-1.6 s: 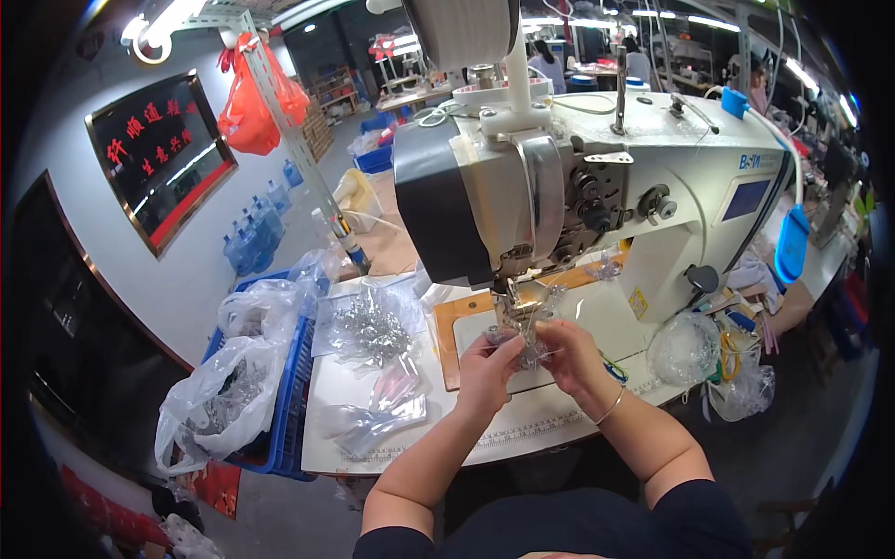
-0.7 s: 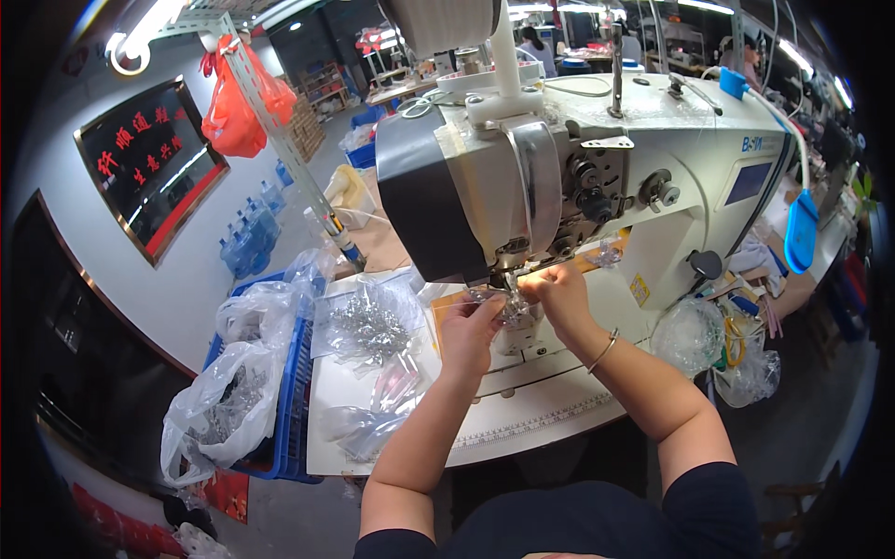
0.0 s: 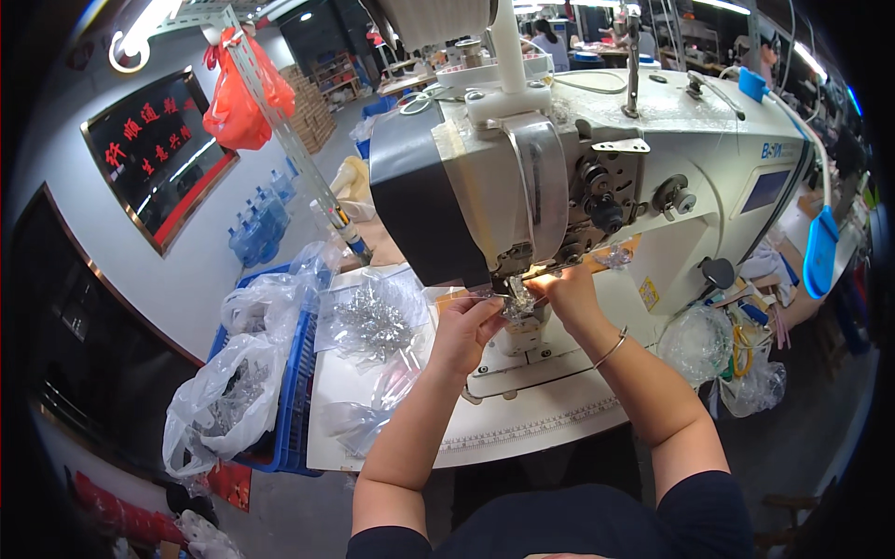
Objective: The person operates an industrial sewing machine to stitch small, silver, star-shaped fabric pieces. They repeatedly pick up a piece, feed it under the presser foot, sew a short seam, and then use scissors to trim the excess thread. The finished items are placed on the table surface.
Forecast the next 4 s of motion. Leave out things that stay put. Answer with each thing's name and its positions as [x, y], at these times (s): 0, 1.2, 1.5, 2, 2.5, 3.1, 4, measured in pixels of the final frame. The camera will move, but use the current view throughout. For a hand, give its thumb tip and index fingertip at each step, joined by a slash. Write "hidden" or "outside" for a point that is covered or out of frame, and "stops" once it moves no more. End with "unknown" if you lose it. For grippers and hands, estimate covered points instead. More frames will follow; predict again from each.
silver butterfly-shaped ornament: [515, 300] [516, 301] [516, 302] [520, 324] [533, 379] [529, 382] [523, 336]
left hand: [494, 300]/[497, 292] [496, 299]/[494, 297] [495, 299]/[495, 298] [504, 331]/[503, 320] [517, 393]/[516, 375] [514, 397]/[515, 369] [505, 338]/[507, 323]
right hand: [530, 281]/[536, 286] [528, 280]/[534, 284] [528, 282]/[534, 290] [540, 307]/[552, 308] [558, 371]/[561, 367] [553, 374]/[558, 368] [542, 313]/[546, 315]

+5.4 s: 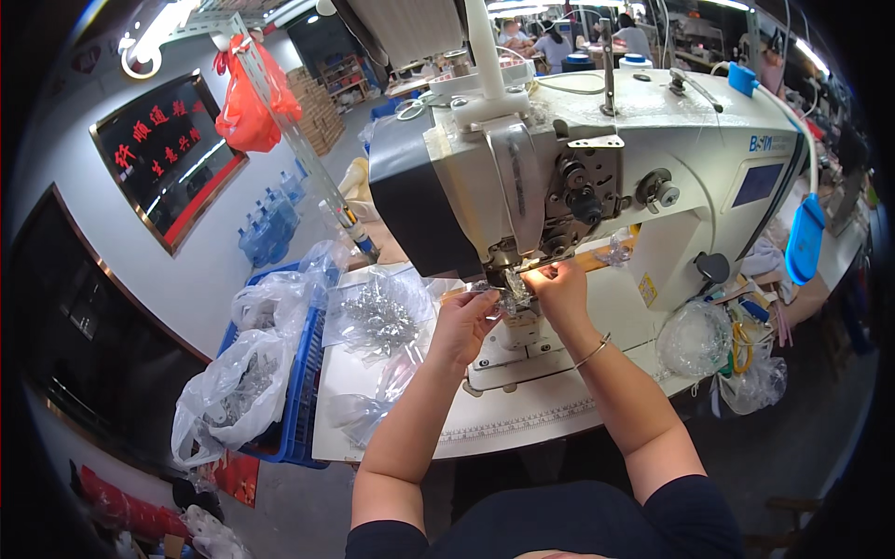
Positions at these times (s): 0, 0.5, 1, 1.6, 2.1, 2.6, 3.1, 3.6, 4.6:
silver butterfly-shaped ornament: [513, 296] [515, 298] [525, 325] [504, 402] [511, 419] stops
blue and green thread snips: [616, 356] [616, 356] [616, 356] [652, 343] [565, 412] [543, 420] [556, 379] [549, 412] [544, 411]
left hand: [492, 292]/[492, 291] [495, 294]/[493, 291] [506, 328]/[510, 312] [488, 430]/[506, 417] [502, 448]/[520, 443] [504, 419]/[481, 384] [511, 426]/[512, 412] [516, 427]/[515, 410] [520, 432]/[517, 416]
right hand: [530, 274]/[542, 287] [529, 272]/[543, 288] [541, 315]/[549, 308] [655, 347]/[649, 340] [536, 414]/[533, 404] [524, 411]/[526, 407] [543, 397]/[549, 372] [551, 420]/[560, 404] [550, 419]/[557, 406]

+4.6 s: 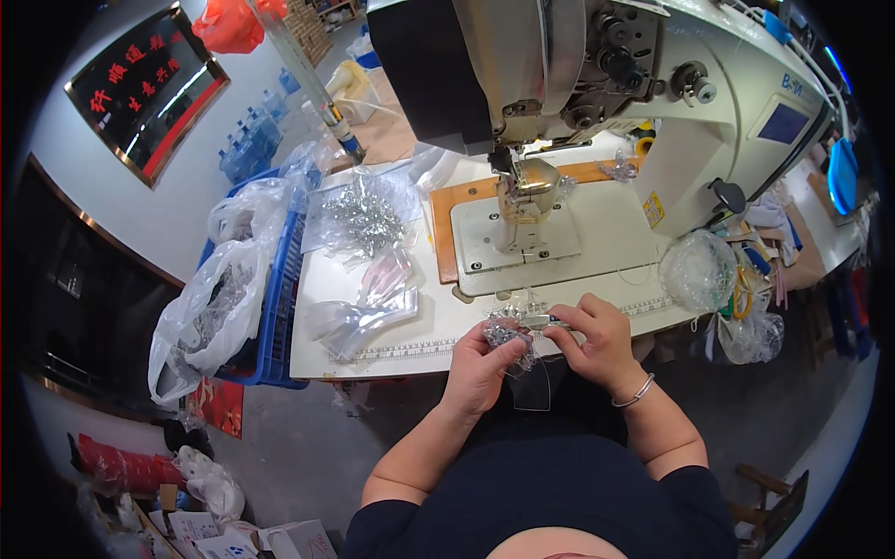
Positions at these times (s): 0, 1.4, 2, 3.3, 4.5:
silver butterfly-shaped ornament: [513, 330] [520, 331] [526, 342] [500, 342] [510, 342]
blue and green thread snips: [545, 321] [572, 308] [555, 332] [533, 348] [531, 348]
left hand: [518, 344]/[514, 325] [516, 344]/[513, 321] [508, 340]/[512, 321] [492, 366]/[509, 372] [505, 372]/[508, 375]
right hand: [550, 331]/[559, 318] [564, 316]/[570, 305] [531, 342]/[532, 339] [542, 362]/[546, 334] [542, 360]/[539, 337]

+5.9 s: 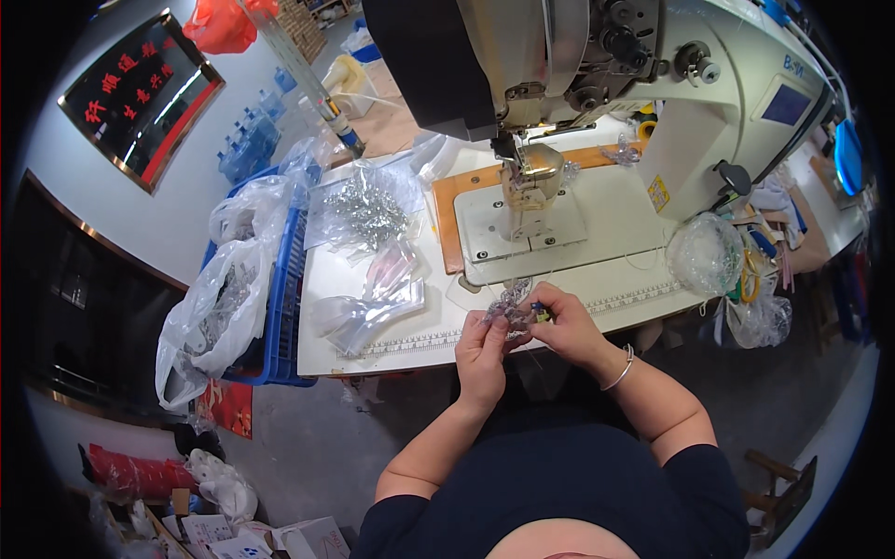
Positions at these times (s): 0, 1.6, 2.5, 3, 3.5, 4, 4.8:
blue and green thread snips: [540, 313] [546, 309] [536, 317] [537, 321] [570, 314] [560, 317] [545, 308]
right hand: [523, 328]/[525, 316] [543, 329]/[545, 295] [551, 326]/[546, 306] [557, 326]/[549, 309] [544, 326]/[550, 298] [537, 324]/[538, 310] [550, 326]/[555, 297]

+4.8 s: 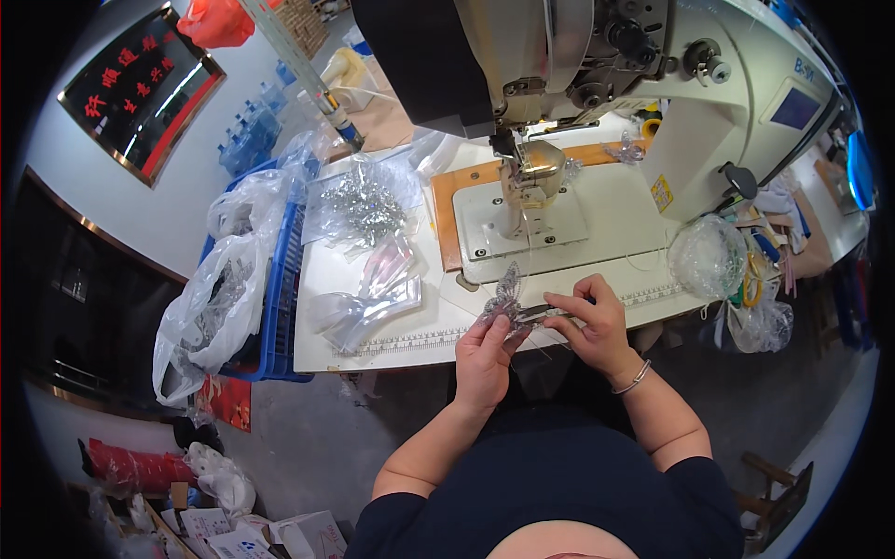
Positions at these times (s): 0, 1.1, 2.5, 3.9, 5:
silver butterfly-shaped ornament: [506, 306] [506, 306] [494, 327] [483, 325] [485, 308]
blue and green thread snips: [543, 312] [578, 292] [612, 266] stops
left hand: [500, 319]/[509, 305] [507, 327]/[501, 307] [465, 327]/[487, 310] [448, 344]/[465, 316] [470, 322]/[464, 293]
right hand: [547, 327]/[554, 298] [572, 302]/[577, 282] [510, 322]/[501, 308] [510, 338]/[508, 301] [565, 316]/[550, 312]

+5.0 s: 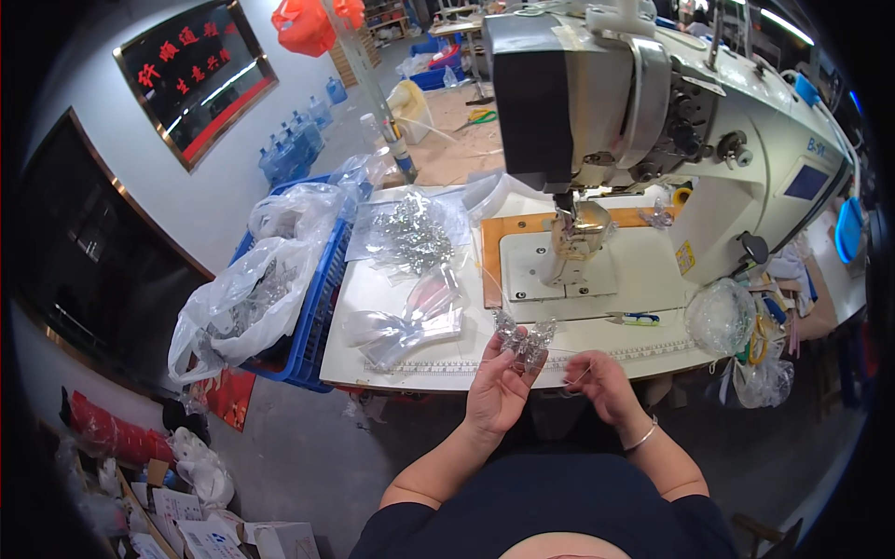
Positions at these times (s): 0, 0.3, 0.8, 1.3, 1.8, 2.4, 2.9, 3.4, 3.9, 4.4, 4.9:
silver butterfly-shaped ornament: [523, 342] [519, 346] [514, 348] [511, 349] [513, 350] [515, 355] [523, 355] [519, 363] [494, 326] [516, 330] [515, 335]
left hand: [508, 354]/[505, 328] [502, 358]/[502, 333] [493, 355]/[485, 327] [491, 359]/[478, 331] [491, 358]/[483, 331] [495, 348]/[502, 326] [509, 358]/[509, 331] [505, 366]/[505, 338] [477, 335]/[473, 312] [502, 342]/[483, 315] [502, 348]/[485, 323]
right hand: [591, 357]/[577, 354] [566, 345]/[554, 318] [555, 336]/[550, 313] [552, 333]/[545, 315] [552, 336]/[546, 323] [526, 350]/[531, 343] [531, 337]/[536, 325] [530, 386]/[535, 368] [542, 335]/[527, 317] [551, 334]/[541, 310] [550, 336]/[540, 314]

